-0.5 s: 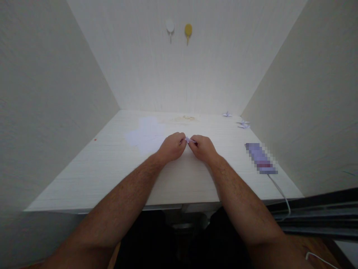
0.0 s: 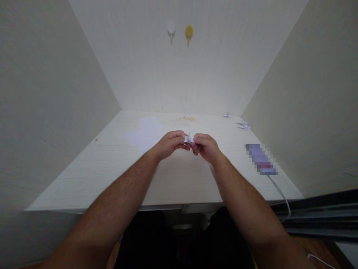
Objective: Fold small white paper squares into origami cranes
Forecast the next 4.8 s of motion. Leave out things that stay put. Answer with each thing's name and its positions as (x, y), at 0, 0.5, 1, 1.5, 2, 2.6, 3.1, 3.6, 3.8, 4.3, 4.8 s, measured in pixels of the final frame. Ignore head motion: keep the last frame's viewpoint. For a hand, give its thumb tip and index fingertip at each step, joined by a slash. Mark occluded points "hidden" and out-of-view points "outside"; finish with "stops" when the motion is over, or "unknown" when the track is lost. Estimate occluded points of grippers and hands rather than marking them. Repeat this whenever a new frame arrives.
white origami crane: (189, 139) (189, 142) (189, 144) (186, 147) (189, 148) (187, 146) (188, 143) (188, 136) (191, 135) stops
left hand: (188, 139)/(186, 143) (186, 141)/(184, 145) (184, 143)/(181, 147) (187, 147)/(183, 150) (184, 146)/(182, 151) (179, 145)/(179, 152) (179, 142)/(179, 149) (182, 136)/(179, 143) (186, 138)/(184, 143) (186, 135)/(183, 140) (188, 137)/(186, 140)
right hand: (193, 139)/(194, 144) (195, 143)/(194, 148) (195, 148)/(191, 152) (188, 148)/(189, 151) (194, 147)/(195, 153) (197, 149)/(195, 154) (201, 145)/(198, 153) (198, 136)/(199, 143) (198, 133)/(199, 138) (196, 132)/(196, 135) (193, 134)/(195, 134)

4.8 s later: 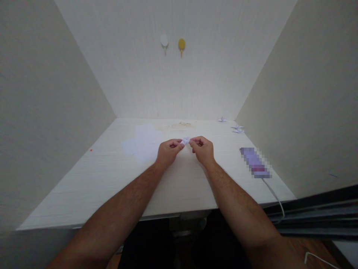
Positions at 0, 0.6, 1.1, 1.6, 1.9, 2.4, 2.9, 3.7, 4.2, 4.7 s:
white origami crane: (186, 141) (188, 142) (209, 125) (213, 120) stops
left hand: (185, 145)/(183, 148) (186, 145)/(185, 146) (187, 149)/(187, 153) (186, 149)/(186, 153) (185, 149)/(186, 153) (185, 148)/(186, 153) (186, 149)/(187, 153) (155, 137)/(143, 126) (150, 141)/(147, 136) (152, 137)/(148, 138)
right hand: (190, 141)/(191, 141) (192, 141)/(194, 143) (215, 124)/(215, 126) (218, 119)/(218, 120) (218, 119)/(219, 120) (218, 121)/(219, 121) (198, 132)/(198, 135) (189, 141)/(191, 145) stops

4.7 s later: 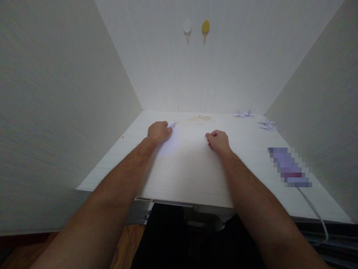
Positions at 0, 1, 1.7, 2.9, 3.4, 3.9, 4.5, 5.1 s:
white paper square: (170, 126) (204, 131) (204, 133) (204, 133) (204, 133) (205, 132) (208, 136) (206, 132)
small stack of white paper squares: hidden (159, 139) (158, 139) (151, 121) (167, 131) (168, 137) stops
left hand: (170, 128)/(167, 129) (169, 140)/(157, 131) (166, 144)/(155, 130) (150, 124)/(147, 122) (166, 130)/(157, 129) (199, 127)/(197, 132) (201, 133)/(197, 137) (200, 135)/(195, 134)
right hand: (207, 134)/(208, 139) (208, 132)/(209, 133) (208, 132)/(209, 134) (208, 133)/(209, 135) (208, 133)/(209, 134) (208, 132)/(209, 132) (211, 137)/(213, 138) (217, 135)/(216, 128)

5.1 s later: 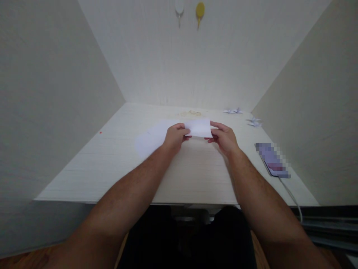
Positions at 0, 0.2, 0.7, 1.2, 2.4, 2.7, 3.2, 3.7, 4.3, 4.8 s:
white paper square: (198, 129) (197, 126) (198, 129) (195, 140) (193, 143) (194, 143) (194, 142) (196, 139) (195, 138) (194, 136)
left hand: (192, 131)/(186, 131) (190, 131)/(184, 130) (187, 123)/(190, 125) (199, 135)/(196, 130) (198, 133)/(197, 134) (199, 133)/(198, 135) (197, 132)/(195, 134) (197, 128)/(196, 131) (196, 128)/(194, 132) (193, 126)/(191, 129)
right hand: (209, 132)/(208, 124) (206, 137)/(207, 125) (208, 128)/(211, 131) (202, 135)/(204, 138) (201, 134)/(204, 136) (200, 134)/(204, 136) (199, 133)/(204, 136) (201, 129)/(206, 135) (199, 131)/(203, 139) (195, 134)/(200, 142)

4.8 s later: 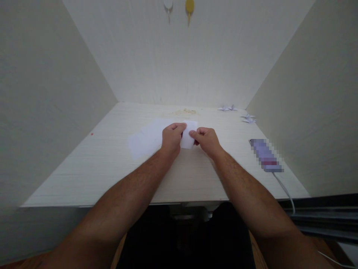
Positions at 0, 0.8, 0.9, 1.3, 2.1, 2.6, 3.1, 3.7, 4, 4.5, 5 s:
white paper square: (189, 134) (184, 130) (183, 130) (188, 134) (192, 134) (189, 130) (191, 127) (190, 137) stops
left hand: (187, 125)/(185, 128) (179, 121)/(177, 125) (178, 121)/(176, 125) (185, 124)/(183, 128) (194, 131)/(190, 132) (192, 131)/(187, 131) (193, 133)/(191, 131) (194, 130)/(192, 127) stops
right hand: (189, 132)/(195, 140) (188, 137)/(191, 141) (188, 137)/(192, 142) (190, 134)/(194, 137) (195, 129)/(198, 135) (197, 136)/(192, 132) (197, 130)/(197, 133) (194, 135)/(198, 136) stops

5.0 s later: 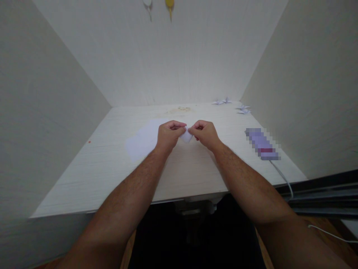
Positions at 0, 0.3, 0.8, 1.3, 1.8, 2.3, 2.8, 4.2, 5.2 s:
white paper square: (186, 135) (186, 135) (185, 132) (184, 130) (183, 129) (185, 132) (186, 137) (188, 132) (184, 129)
left hand: (187, 129)/(186, 126) (186, 128)/(185, 125) (183, 125)/(179, 122) (181, 124)/(173, 124) (179, 124)/(171, 125) (182, 129)/(182, 124) (186, 131)/(186, 132) (186, 131)/(183, 136) (183, 123)/(184, 125)
right hand: (188, 130)/(193, 132) (188, 129)/(192, 133) (184, 128)/(189, 130) (188, 125)/(189, 130) (184, 131)/(188, 134) (188, 129)/(190, 133) (189, 133)/(191, 136) (190, 125)/(195, 132) (182, 137)/(184, 128)

